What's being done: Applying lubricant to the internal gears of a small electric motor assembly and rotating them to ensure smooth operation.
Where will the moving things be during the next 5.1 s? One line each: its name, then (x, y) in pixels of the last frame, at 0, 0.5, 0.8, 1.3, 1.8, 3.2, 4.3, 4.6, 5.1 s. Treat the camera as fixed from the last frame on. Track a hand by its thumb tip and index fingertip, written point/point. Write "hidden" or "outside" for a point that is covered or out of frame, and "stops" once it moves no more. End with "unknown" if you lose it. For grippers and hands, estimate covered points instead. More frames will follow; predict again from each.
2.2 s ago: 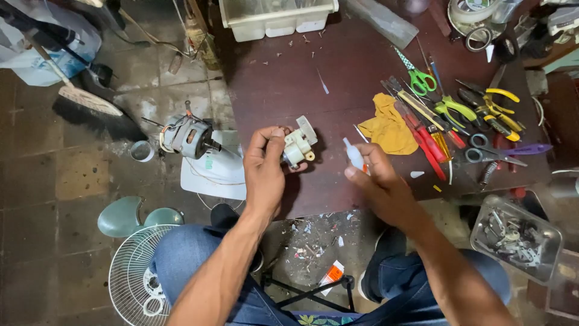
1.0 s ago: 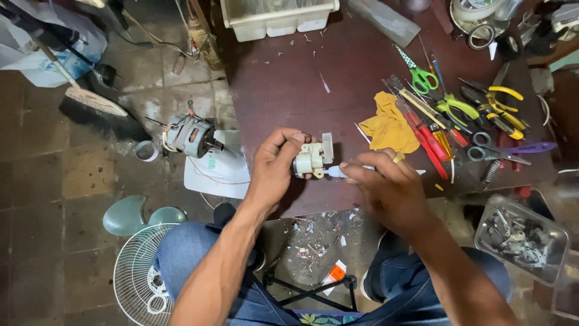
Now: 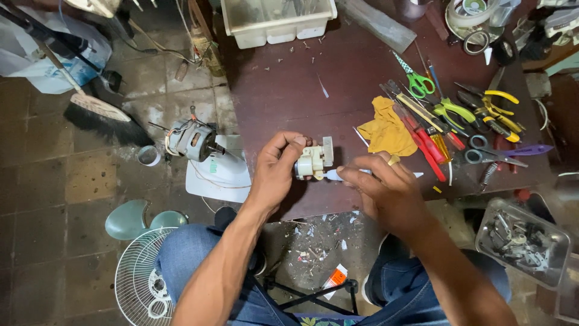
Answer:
cream plastic fan gearbox: (313, 159) (310, 159) (310, 159) (312, 161) (309, 159) (314, 180) (329, 204) (330, 204) (323, 172)
small white squeeze bottle: (338, 175) (338, 175) (340, 174) (339, 174) (340, 172) (339, 159) stops
left hand: (300, 140)/(307, 143) (297, 137)/(304, 141) (296, 138)/(303, 143) (298, 140)/(305, 143) (296, 137)/(303, 141) (309, 159)/(316, 159) (328, 186)/(338, 185) (329, 185)/(337, 184) (313, 154)/(319, 153)
right hand: (355, 176)/(343, 177) (356, 178)/(344, 180) (357, 176)/(349, 180) (355, 178)/(344, 179) (350, 177)/(345, 176) (346, 171)/(345, 155) (340, 186)/(336, 182) (341, 187)/(337, 184) (356, 180)/(362, 167)

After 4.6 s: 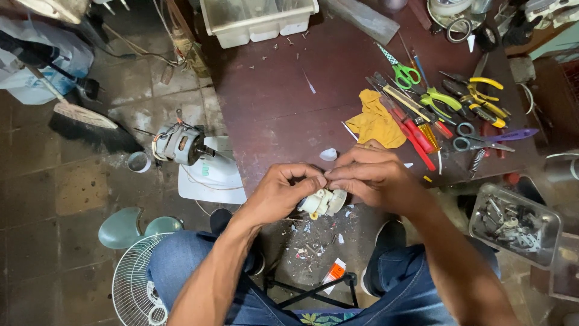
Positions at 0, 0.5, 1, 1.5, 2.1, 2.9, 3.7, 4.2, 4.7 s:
cream plastic fan gearbox: (321, 201) (313, 169) (299, 156) stops
small metal washer: hidden (351, 166) (309, 171) stops
left hand: (320, 181)/(328, 180) (302, 151)/(308, 150) (281, 139)/(289, 136) stops
right hand: (331, 183)/(327, 180) (346, 175)/(351, 162) (311, 176)/(315, 166) stops

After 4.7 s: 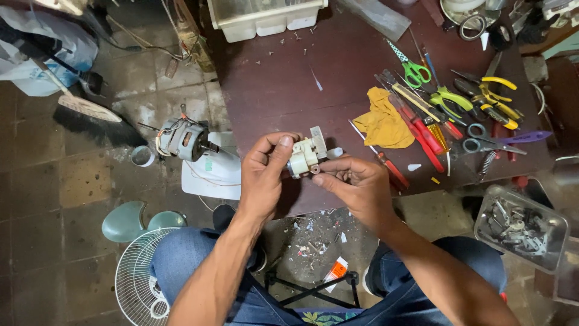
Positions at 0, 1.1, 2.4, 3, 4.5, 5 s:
cream plastic fan gearbox: (306, 155) (305, 155) (303, 156) (313, 173) (294, 162) (291, 167)
small white squeeze bottle: (336, 153) (336, 153) (336, 153) hidden (335, 151) (340, 165)
small metal washer: (315, 169) (313, 170) (311, 171) (317, 191) hidden hidden
left hand: (288, 139)/(294, 137) (289, 138)/(292, 134) (287, 138)/(289, 134) (299, 155)/(293, 125) (292, 143)/(295, 144) (290, 149)/(289, 144)
right hand: (314, 176)/(317, 165) (318, 181)/(314, 171) (330, 179)/(316, 173) (338, 185)/(338, 154) (332, 161)/(338, 150) (339, 169)/(339, 155)

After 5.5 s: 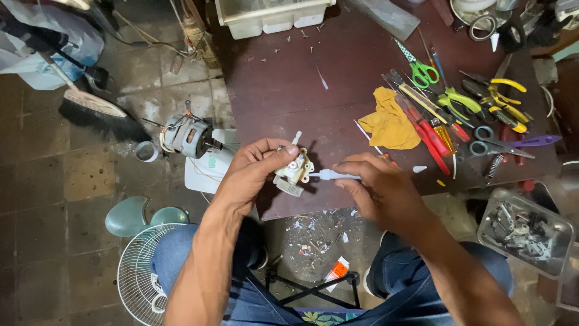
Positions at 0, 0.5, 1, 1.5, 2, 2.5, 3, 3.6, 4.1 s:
cream plastic fan gearbox: (292, 171) (294, 173) (295, 172) (295, 173) (293, 171) (293, 172) (293, 172) (262, 154) (258, 154)
small white squeeze bottle: (335, 175) (330, 177) (329, 178) (329, 179) (330, 180) (330, 178) (329, 182) (327, 161) (319, 167)
left hand: (294, 148)/(292, 147) (299, 149)/(297, 149) (300, 148)/(297, 147) (300, 149)/(297, 148) (296, 147)/(294, 147) (297, 148)/(295, 149) (298, 149)/(296, 147) (258, 133)/(259, 133) (255, 133)/(257, 133)
right hand: (338, 178)/(334, 167) (334, 181)/(331, 175) (336, 183)/(334, 179) (335, 184)/(331, 179) (336, 182)/(333, 180) (337, 180)/(334, 179) (335, 184)/(332, 181) (323, 172)/(325, 158) (320, 177)/(322, 164)

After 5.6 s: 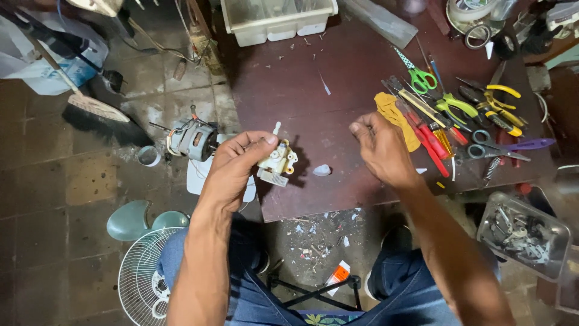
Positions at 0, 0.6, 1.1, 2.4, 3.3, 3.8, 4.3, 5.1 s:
cream plastic fan gearbox: (278, 160) (285, 163) (287, 163) (295, 169) stops
small metal washer: hidden (357, 130) hidden (309, 178) stops
left hand: (274, 139)/(273, 138) (282, 141)/(281, 140) (285, 141)/(284, 141) (295, 145)/(293, 144) (300, 147)/(297, 144) (300, 147)/(297, 144) (299, 146)/(295, 144) (293, 142)/(292, 142)
right hand: (356, 125)/(356, 127) (353, 133)/(354, 150) (335, 153)/(333, 142) (308, 181)/(309, 174) (308, 182)/(307, 177) (308, 182)/(308, 177) (314, 185)/(311, 180) (329, 185)/(304, 179)

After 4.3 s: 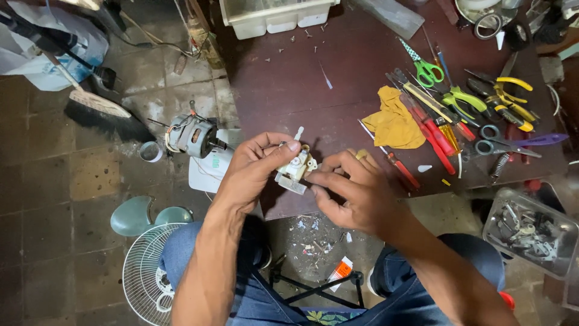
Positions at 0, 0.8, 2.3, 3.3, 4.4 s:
cream plastic fan gearbox: (296, 168) (293, 166) (304, 185) (300, 163) (277, 146)
small metal washer: (308, 177) (305, 176) (313, 198) (299, 182) (281, 164)
yellow cloth: (394, 121) (394, 121) (394, 121) (394, 121) (382, 114)
left hand: (298, 144)/(294, 141) (292, 139)/(291, 139) (309, 165)/(310, 151) (302, 161)/(294, 139) (272, 136)/(265, 125)
right hand: (313, 185)/(310, 179) (329, 185)/(303, 178) (341, 159)/(330, 136) (333, 167)/(334, 167) (381, 119)/(383, 120)

